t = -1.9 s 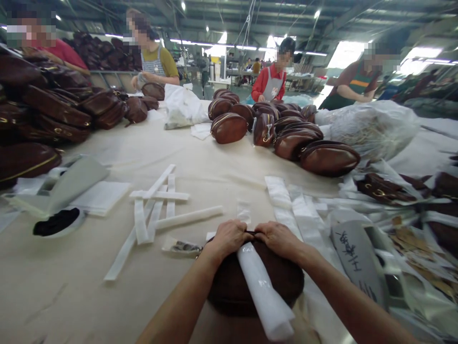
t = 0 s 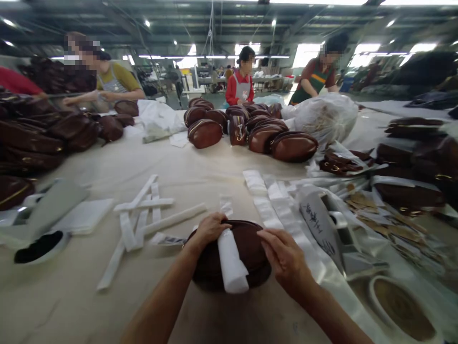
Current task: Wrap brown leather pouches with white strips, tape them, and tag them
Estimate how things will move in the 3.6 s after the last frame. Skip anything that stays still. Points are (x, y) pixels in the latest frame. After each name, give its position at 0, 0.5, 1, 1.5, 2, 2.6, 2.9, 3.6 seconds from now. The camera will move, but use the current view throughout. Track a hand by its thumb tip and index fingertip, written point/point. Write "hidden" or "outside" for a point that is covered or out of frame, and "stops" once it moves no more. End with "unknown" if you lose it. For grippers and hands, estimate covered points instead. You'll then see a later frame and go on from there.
left hand: (229, 226)/(227, 225) (234, 221)/(228, 229) (239, 230)/(228, 222) (240, 230)/(229, 224) (234, 228)/(228, 231) (234, 244)/(225, 230) (230, 244)/(225, 222) (227, 263)/(230, 265)
right hand: (265, 242)/(255, 235) (225, 251)/(227, 258) (225, 199)/(228, 196) (215, 184)/(224, 186) (224, 227)/(225, 220) (226, 233)/(225, 229) (227, 252)/(221, 242) (227, 267)/(217, 250)

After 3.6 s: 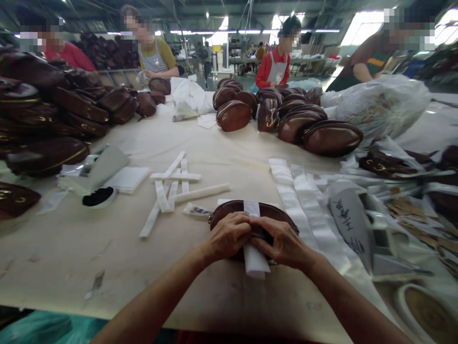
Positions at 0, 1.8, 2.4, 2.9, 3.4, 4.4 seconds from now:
brown leather pouch: (254, 225) (251, 214) (254, 213) stops
wide white wrapping strip: (254, 239) (256, 211) (256, 209) (257, 217) stops
narrow white foam strip: hidden (341, 173) (346, 172) (293, 274) (290, 237) (221, 239)
left hand: (251, 236)/(252, 239) (252, 237)/(264, 227) (253, 234)/(265, 227) (249, 228)/(263, 222) (254, 234)/(265, 220) (255, 235)/(264, 225)
right hand: (252, 239)/(244, 222) (363, 176)/(355, 175) (375, 157)/(371, 162) (324, 255)/(318, 261) (285, 232)/(284, 229) (278, 277)/(263, 273)

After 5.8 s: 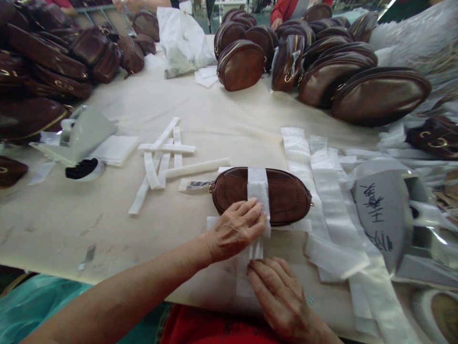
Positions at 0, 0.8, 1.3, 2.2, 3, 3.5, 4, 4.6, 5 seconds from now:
wide white wrapping strip: (258, 201) (256, 193) (256, 189) (257, 192) (261, 191) (260, 191) (256, 189) (255, 194) (256, 193)
piece of clear tape: hidden hidden hidden hidden hidden outside (343, 241) (257, 198) (260, 191)
left hand: (261, 226)/(265, 218) (247, 233)/(258, 222) (255, 230)/(253, 230) (262, 227)/(266, 215) (263, 224)/(271, 216) (263, 224)/(271, 215) (260, 228)/(267, 215) stops
right hand: (263, 289)/(246, 277) (264, 201)/(257, 206) (257, 197)/(258, 204) (292, 186)/(296, 182) outside outside unknown

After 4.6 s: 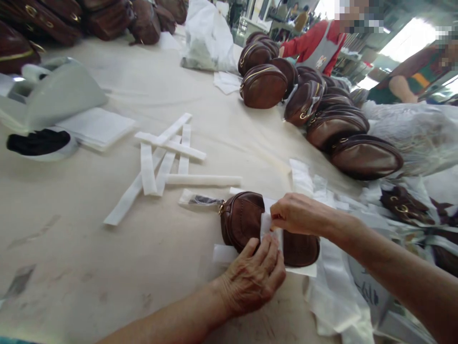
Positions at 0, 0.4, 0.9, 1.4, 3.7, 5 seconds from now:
brown leather pouch: (268, 231) (267, 230) (267, 223) (258, 219) hidden (278, 264)
wide white wrapping strip: (271, 227) (269, 226) (267, 216) (259, 222) hidden (272, 270)
left hand: (274, 272)/(282, 254) (273, 272)/(281, 254) (274, 273)/(285, 263) (242, 219)/(228, 213) unknown
right hand: (276, 221)/(278, 224) (271, 212)/(277, 208) (286, 260)/(268, 246) (318, 238)/(310, 231) outside (381, 324)/(375, 313)

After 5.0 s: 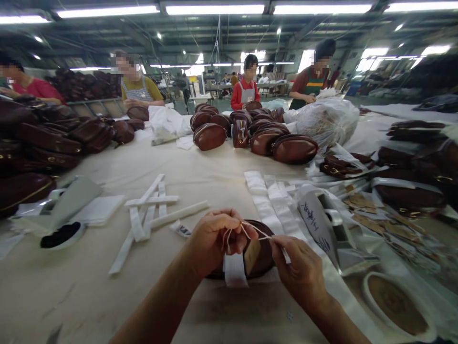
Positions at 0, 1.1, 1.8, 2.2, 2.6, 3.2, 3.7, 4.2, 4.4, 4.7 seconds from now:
brown leather pouch: (240, 251) (240, 251) (224, 253) (210, 252) (210, 252) (220, 252) stops
paper hang tag with string: (250, 248) (192, 284) (184, 244) (189, 239) (188, 239) (190, 240) (192, 240) stops
left hand: (240, 225)/(236, 230) (183, 287)/(187, 292) (189, 250)/(194, 248) (190, 246)/(192, 231) (189, 245)/(197, 240) (190, 250)/(191, 247) (193, 243)/(194, 245) (191, 246)/(193, 237) (193, 246)/(199, 238) (192, 245)/(201, 238)
right hand: (277, 246)/(271, 241) (200, 283)/(200, 292) (181, 230)/(192, 237) (185, 227)/(197, 232) (183, 231)/(198, 237) (189, 232)/(200, 236) stops

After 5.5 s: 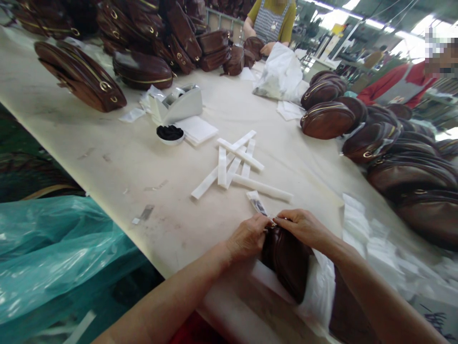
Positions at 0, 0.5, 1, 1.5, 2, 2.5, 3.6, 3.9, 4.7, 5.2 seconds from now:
brown leather pouch: (317, 282) (318, 282) (319, 282) (318, 283) (318, 281) (318, 279) (318, 282) (318, 283) (312, 272) (311, 280)
left hand: (265, 229)/(271, 229) (265, 228)/(271, 229) (269, 231)/(274, 230) (261, 218)/(265, 220) (263, 227)/(263, 222) (262, 227)/(265, 226) (263, 235)/(264, 234) (261, 233)/(265, 229) (261, 231)/(271, 231) (265, 221)/(262, 227)
right hand: (274, 218)/(278, 231) (275, 218)/(276, 229) (275, 218)/(276, 228) (275, 218)/(276, 229) (275, 218)/(276, 229) (275, 219)/(275, 229) (271, 223)/(267, 229) (271, 223)/(267, 229) (273, 225)/(265, 223) (273, 225)/(264, 222)

